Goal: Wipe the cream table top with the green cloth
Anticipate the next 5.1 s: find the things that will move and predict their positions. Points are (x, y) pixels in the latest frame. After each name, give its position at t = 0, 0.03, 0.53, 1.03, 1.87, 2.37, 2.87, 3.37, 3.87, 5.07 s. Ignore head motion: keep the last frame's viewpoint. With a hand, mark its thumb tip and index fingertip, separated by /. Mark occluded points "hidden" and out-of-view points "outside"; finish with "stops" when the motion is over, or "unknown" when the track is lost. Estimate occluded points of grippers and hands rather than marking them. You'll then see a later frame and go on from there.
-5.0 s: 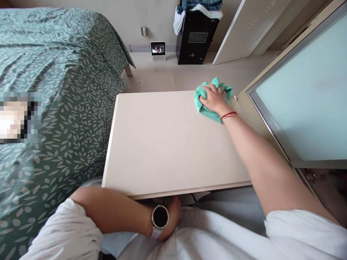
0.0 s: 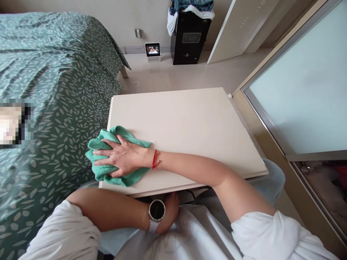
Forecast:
green cloth: (117, 156) (116, 157) (167, 143) (234, 139) (127, 162) (134, 175) (200, 168) (240, 143) (222, 101) (124, 124)
right hand: (109, 172)/(95, 163) (110, 173)/(95, 166) (161, 153)/(146, 140) (218, 132)/(219, 119) (108, 176)/(105, 157) (127, 193)/(113, 181) (190, 182)/(177, 162) (228, 138)/(225, 125) (210, 97)/(214, 89) (112, 136)/(103, 125)

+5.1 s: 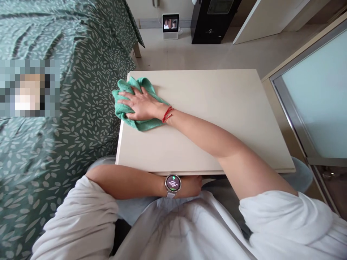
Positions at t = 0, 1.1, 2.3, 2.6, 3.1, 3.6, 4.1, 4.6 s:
green cloth: (138, 104) (249, 91) (129, 134) (159, 118) (251, 111) (217, 117) (137, 137) (209, 119)
left hand: (189, 181)/(192, 184) (189, 179)/(191, 180) (187, 185)/(187, 183) (184, 185)/(180, 183) (181, 182)/(179, 180) stops
right hand: (126, 115)/(117, 103) (232, 87)/(236, 75) (119, 149)/(107, 136) (150, 127)/(139, 112) (235, 107)/(235, 93) (198, 115)/(201, 99) (134, 151)/(117, 142) (199, 125)/(188, 109)

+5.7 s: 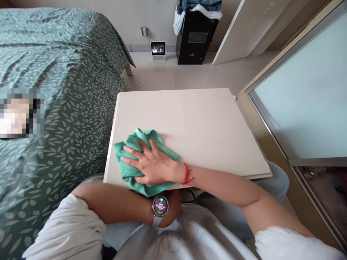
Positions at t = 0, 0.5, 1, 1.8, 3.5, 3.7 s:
green cloth: (144, 161) (128, 165) (203, 165) (233, 109) (125, 134) (140, 120)
right hand: (135, 173)/(120, 158) (120, 182)/(105, 168) (193, 179)/(181, 158) (225, 104)/(227, 95) (117, 144)/(102, 138) (133, 129)/(121, 117)

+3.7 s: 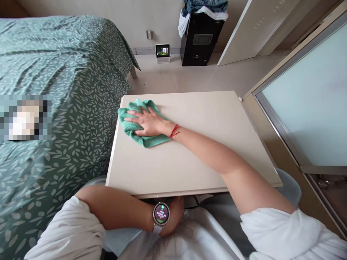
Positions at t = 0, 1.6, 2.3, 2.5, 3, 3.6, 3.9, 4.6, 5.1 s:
green cloth: (144, 123) (123, 153) (229, 124) (241, 131) (177, 140) (129, 158) (190, 135) (248, 149) (162, 151)
right hand: (136, 132)/(124, 120) (109, 165)/(101, 151) (213, 122)/(213, 109) (227, 124)/(231, 113) (161, 143)/(160, 125) (119, 172)/(106, 160) (177, 141)/(170, 125) (232, 143)/(232, 129) (148, 162)/(141, 141)

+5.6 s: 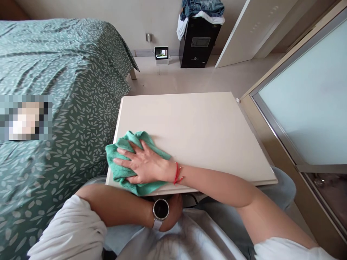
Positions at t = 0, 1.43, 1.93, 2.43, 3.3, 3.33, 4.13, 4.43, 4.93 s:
green cloth: (136, 162) (153, 165) (130, 136) (150, 105) (233, 115) (234, 118) (223, 111) (189, 108) (138, 115)
right hand: (127, 175)/(115, 160) (142, 181)/(128, 163) (119, 145)/(110, 136) (139, 108)/(137, 97) (221, 111)/(225, 101) (222, 114)/(225, 104) (207, 109)/(212, 98) (172, 108)/(176, 96) (121, 120)/(122, 107)

